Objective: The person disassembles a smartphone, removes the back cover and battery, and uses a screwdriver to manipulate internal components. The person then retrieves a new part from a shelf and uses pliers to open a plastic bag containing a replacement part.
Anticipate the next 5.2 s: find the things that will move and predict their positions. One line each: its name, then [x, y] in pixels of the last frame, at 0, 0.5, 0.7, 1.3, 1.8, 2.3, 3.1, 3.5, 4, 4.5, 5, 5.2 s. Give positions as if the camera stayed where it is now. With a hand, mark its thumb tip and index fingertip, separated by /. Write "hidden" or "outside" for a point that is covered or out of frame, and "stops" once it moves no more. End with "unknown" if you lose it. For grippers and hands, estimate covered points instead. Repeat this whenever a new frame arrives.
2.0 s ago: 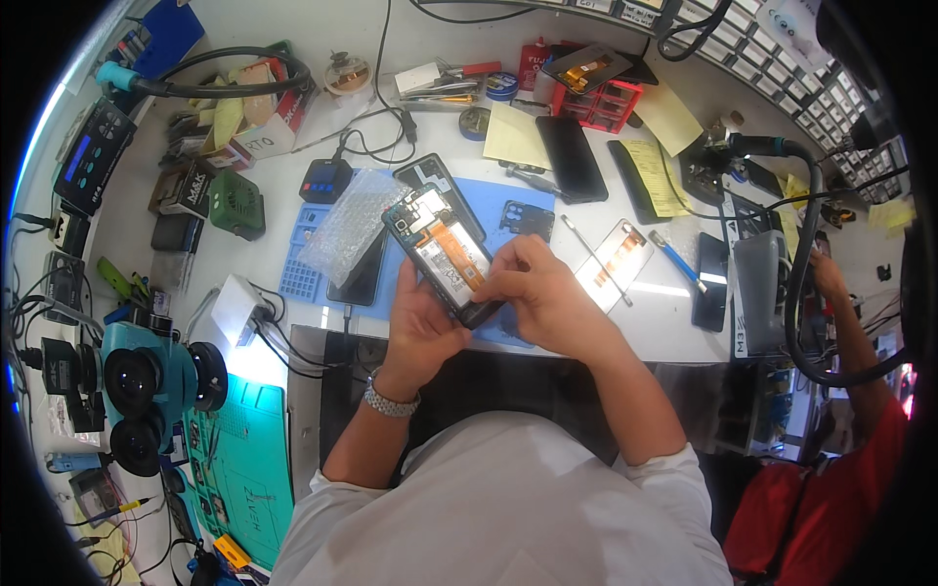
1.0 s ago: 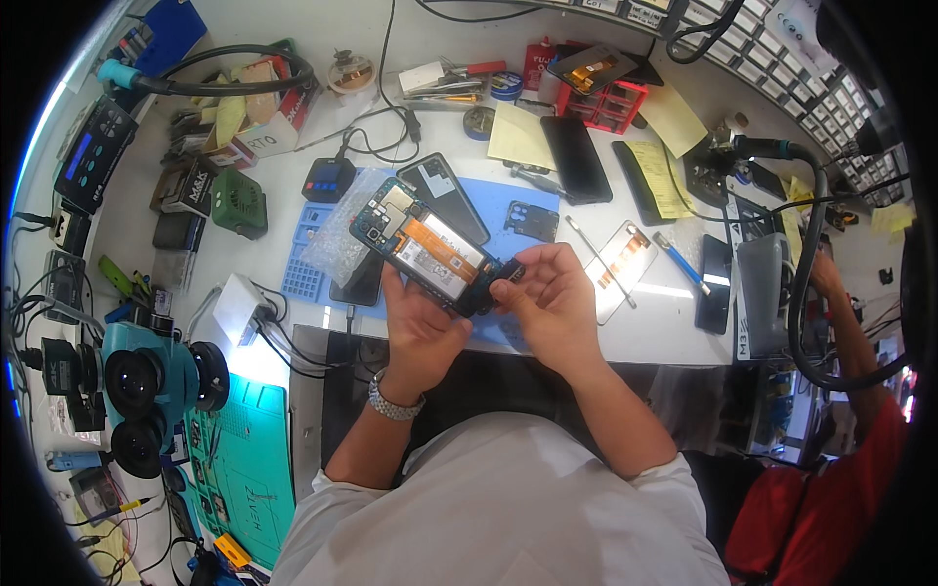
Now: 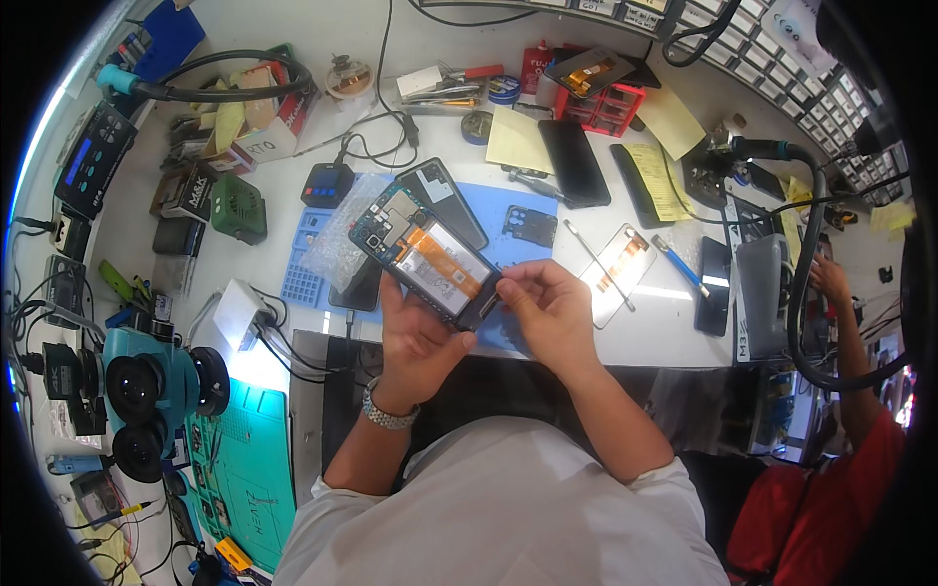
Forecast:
small black speaker cover: [482, 302] [483, 303] [483, 304] [482, 309] [461, 294] stops
gray precision screwdriver: [536, 185] [536, 185] [536, 185] [536, 185] [527, 176] [540, 200] [537, 258] [533, 260] [516, 277] [513, 276] [510, 275] [517, 283]
left hand: [472, 336]/[402, 248] [471, 336]/[401, 248] [468, 335]/[401, 246] [474, 332]/[403, 246] [467, 299]/[403, 239] [472, 299]/[411, 238] [471, 300]/[413, 238] [471, 298]/[413, 238] [462, 304]/[411, 248] [465, 293]/[418, 235] stops
right hand: [499, 288]/[502, 279] [502, 284]/[505, 277] [500, 287]/[505, 278] [497, 294]/[504, 277] [541, 181]/[536, 162] [522, 214]/[556, 173] [523, 268]/[559, 234] [519, 273]/[555, 234] [490, 297]/[502, 259] [489, 293]/[501, 273] [514, 288]/[524, 269] [515, 287]/[532, 265]

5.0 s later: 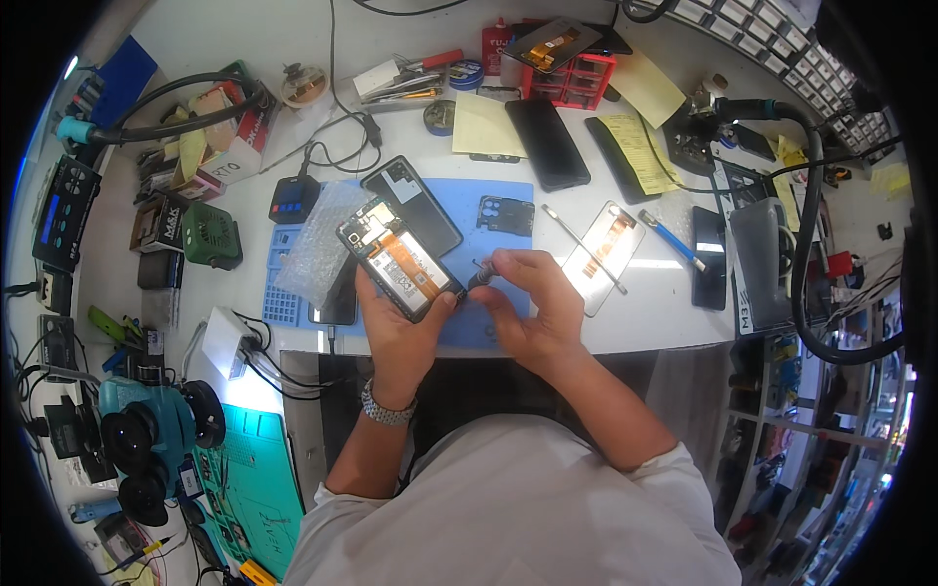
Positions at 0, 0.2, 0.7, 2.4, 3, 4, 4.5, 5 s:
gray precision screwdriver: [482, 277] [491, 284] [492, 273] [507, 257] [478, 283] [462, 304] [434, 313] [437, 320]
left hand: [448, 296]/[383, 245] [450, 296]/[385, 244] [426, 325]/[374, 252] [444, 334]/[428, 286] [435, 335]/[416, 266] [435, 334]/[420, 266] [447, 327]/[412, 263] [444, 329]/[415, 264]
right hand: [495, 285]/[500, 265] [495, 283]/[508, 261] [488, 282]/[512, 246] [500, 268]/[545, 216] [474, 303]/[510, 249] [461, 322]/[477, 275] [462, 323]/[451, 301] [458, 325]/[460, 301]

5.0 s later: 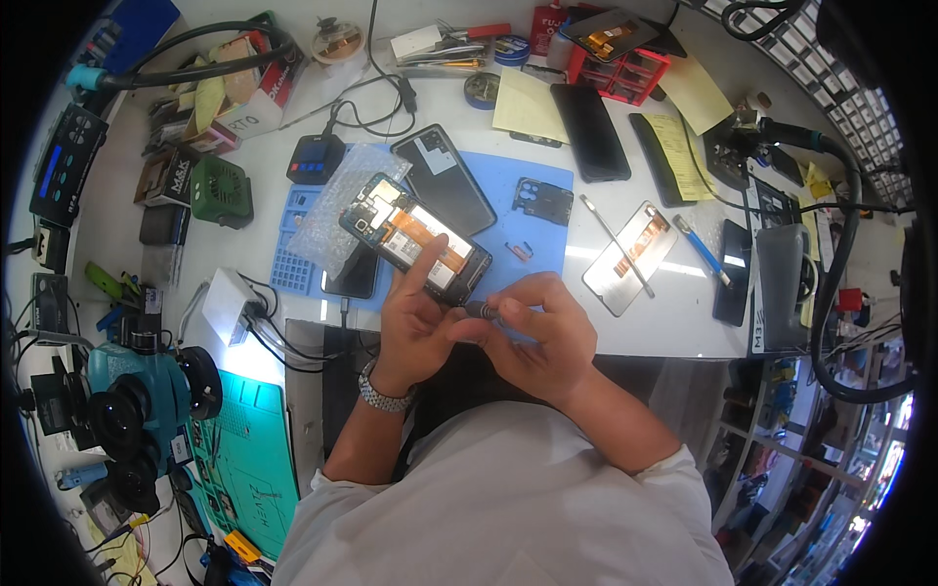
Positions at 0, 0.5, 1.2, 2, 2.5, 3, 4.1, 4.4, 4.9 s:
opened smartphone with exposed battery: [415, 240] [415, 240] [414, 240] [465, 273] [500, 213] [520, 206] [511, 182] stops
left hand: [466, 312]/[442, 240] [466, 311]/[444, 239] [461, 313]/[447, 240] [468, 371]/[392, 266] [184, 532]/[172, 527] outside outside stops
right hand: [487, 312]/[499, 289] [483, 313]/[494, 284] [483, 305]/[495, 281] [519, 288]/[507, 275] [533, 220]/[514, 221] [548, 212]/[525, 208] [543, 192]/[525, 195] stops

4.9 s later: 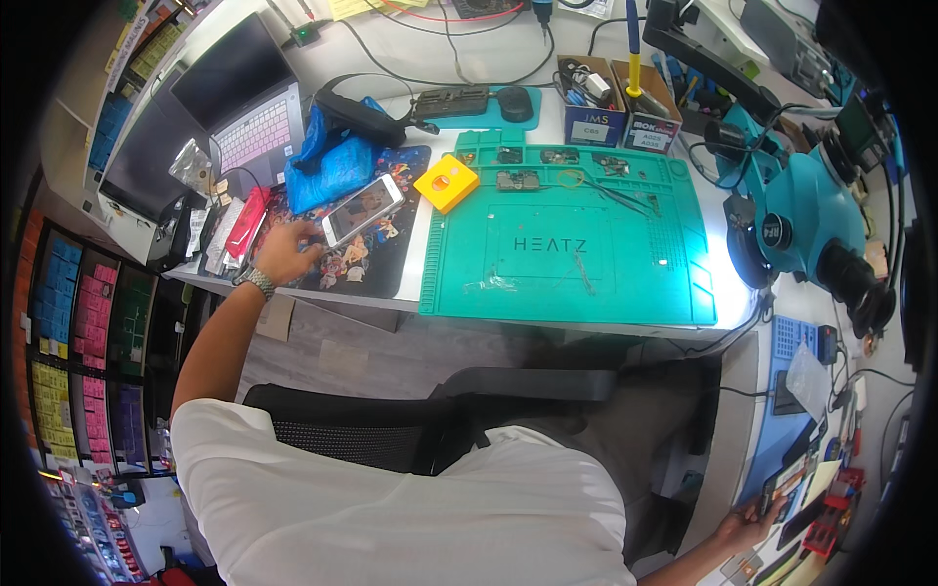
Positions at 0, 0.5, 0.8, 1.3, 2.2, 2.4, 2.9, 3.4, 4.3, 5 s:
opened smartphone with exposed battery: [787, 481] [787, 482] [786, 482] [787, 480] [786, 481] [786, 481] [782, 466] stops
small black speaker cover: hidden hidden hidden hidden hidden hidden [741, 467] hidden hidden [763, 482]
white smartphone: [362, 211] [362, 213] [359, 216] [354, 213] [353, 211] [353, 210] [352, 211] [352, 212] [384, 213] [687, 393]
left hand: [319, 249]/[316, 231] [321, 247]/[318, 241] [315, 247]/[312, 242] [301, 238]/[302, 230] [299, 234]/[299, 229] [294, 233]/[295, 229] [454, 190]/[462, 181] [334, 219]/[334, 216] [373, 244]/[356, 189] [623, 449]/[668, 343]
right hand: [782, 503]/[779, 491] [782, 501]/[779, 492] [783, 501]/[778, 493] [782, 501]/[779, 489] [781, 502]/[777, 493] [780, 505]/[778, 494] [773, 478]/[766, 469] [768, 491]/[765, 482] [781, 486]/[775, 488] [649, 513]/[694, 498]

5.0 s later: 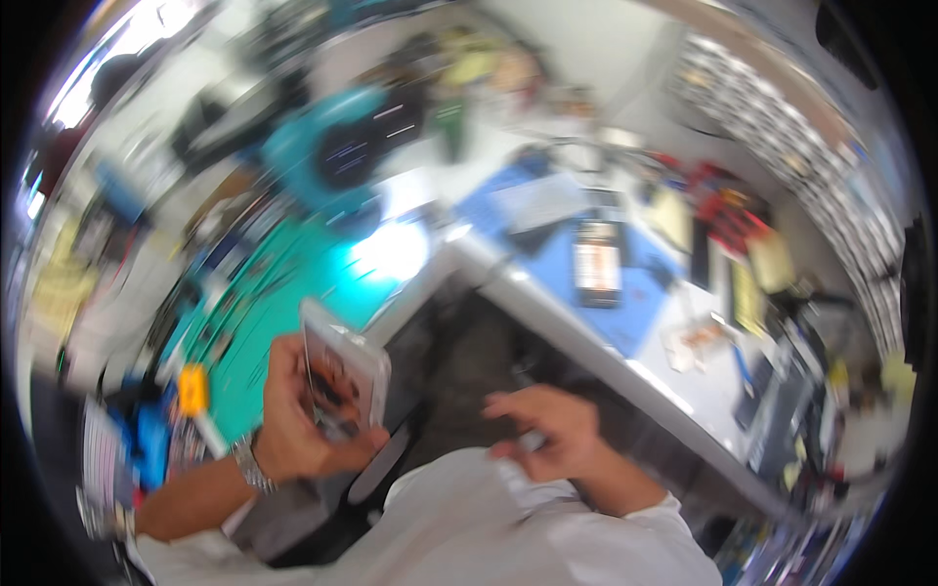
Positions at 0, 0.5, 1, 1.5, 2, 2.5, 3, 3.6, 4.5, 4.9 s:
opened smartphone with exposed battery: [596, 262] [596, 262] [596, 262] [596, 262] [596, 262] [596, 262] [596, 262] [596, 262] [594, 251] [583, 236]
small black speaker cover: [598, 297] [598, 297] [598, 297] [598, 297] [598, 297] [598, 297] [598, 297] [598, 297] [602, 284] [604, 278]
gray precision screwdriver: [531, 439] [730, 517] hidden hidden hidden hidden hidden [730, 527] [692, 313] [663, 264]
white smartphone: [344, 374] [791, 437] hidden hidden hidden hidden hidden hidden hidden hidden
left hand: [375, 444]/[321, 355] [765, 486]/[790, 385] [631, 513]/[658, 493] [620, 536]/[650, 512] [638, 547]/[663, 521] [635, 537]/[667, 515] [647, 534]/[675, 508] [666, 506]/[673, 502] [613, 285]/[582, 241] [594, 282]/[573, 221]
right hand: [498, 443]/[506, 400] [738, 495]/[743, 478] unknown

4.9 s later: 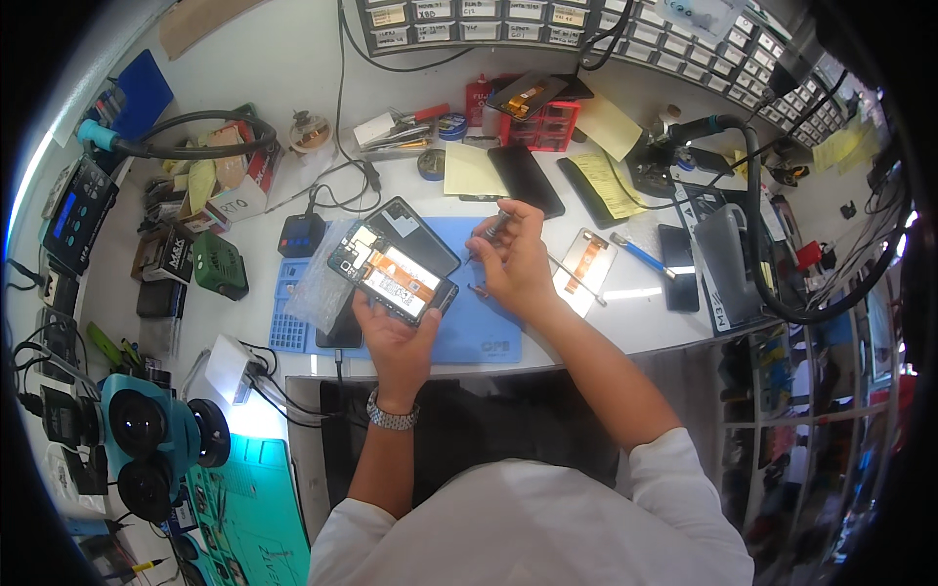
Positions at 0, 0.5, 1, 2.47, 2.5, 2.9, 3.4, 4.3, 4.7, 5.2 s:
opened smartphone with exposed battery: [391, 275] [402, 274] [402, 275] [394, 276] [391, 275] [408, 273] [407, 274] [410, 273] [398, 271] hidden
gray precision screwdriver: [490, 234] [509, 255] [501, 276] [489, 283] [490, 281] [508, 285] [502, 285] [507, 276] hidden hidden
left hand: [434, 312]/[371, 270] [451, 322]/[439, 284] [457, 319]/[450, 304] [430, 313]/[424, 305] [431, 314]/[424, 306] [450, 321]/[446, 311] [454, 319]/[454, 307] [455, 317]/[453, 306] [433, 314]/[432, 301] [434, 305]/[421, 295]
right hand: [477, 243]/[500, 206] [490, 265]/[527, 226] [483, 286]/[522, 246] [460, 297]/[498, 258] [462, 295]/[503, 258] [484, 299]/[528, 266] [481, 298]/[523, 261] [483, 289]/[520, 257] [472, 292]/[488, 277] [442, 277]/[452, 264]

